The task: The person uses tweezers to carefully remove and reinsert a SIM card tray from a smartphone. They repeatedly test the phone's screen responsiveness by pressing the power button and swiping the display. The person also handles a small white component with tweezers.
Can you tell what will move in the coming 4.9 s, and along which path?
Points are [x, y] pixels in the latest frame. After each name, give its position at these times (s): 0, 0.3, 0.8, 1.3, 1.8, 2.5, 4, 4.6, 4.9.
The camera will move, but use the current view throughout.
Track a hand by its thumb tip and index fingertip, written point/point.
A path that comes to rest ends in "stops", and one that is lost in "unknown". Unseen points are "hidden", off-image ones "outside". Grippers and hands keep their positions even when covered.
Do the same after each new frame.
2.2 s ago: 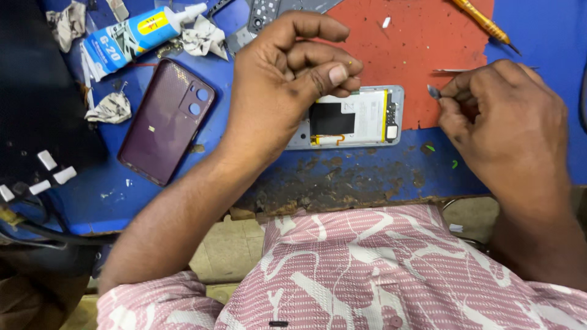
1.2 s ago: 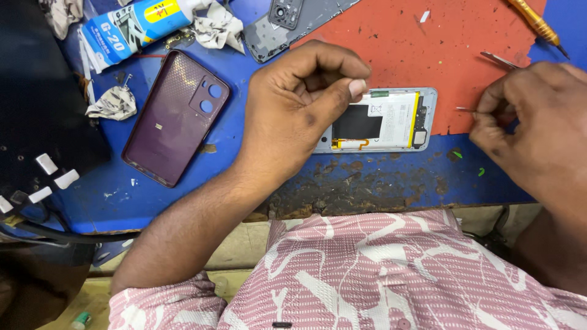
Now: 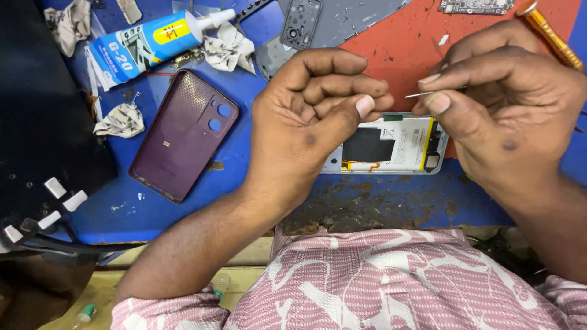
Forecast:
thin metal scalpel blade: [429, 93] [449, 97] [446, 99] [442, 102] [418, 99] [407, 105] [410, 109] stops
tiny phone component: hidden hidden hidden hidden [370, 119] [364, 107] [368, 110] stops
left hand: [363, 104]/[354, 71] [362, 96]/[342, 54] [362, 98]/[340, 48] [357, 104]/[330, 52] [363, 107]/[326, 74] [364, 103]/[324, 73] [362, 108]/[326, 74] [365, 108]/[329, 76] [364, 109]/[330, 77]
right hand: [435, 97]/[441, 90] [445, 100]/[453, 89] [447, 103]/[461, 88] [440, 105]/[455, 94] [397, 95]/[401, 85] [387, 105]/[394, 97] stops

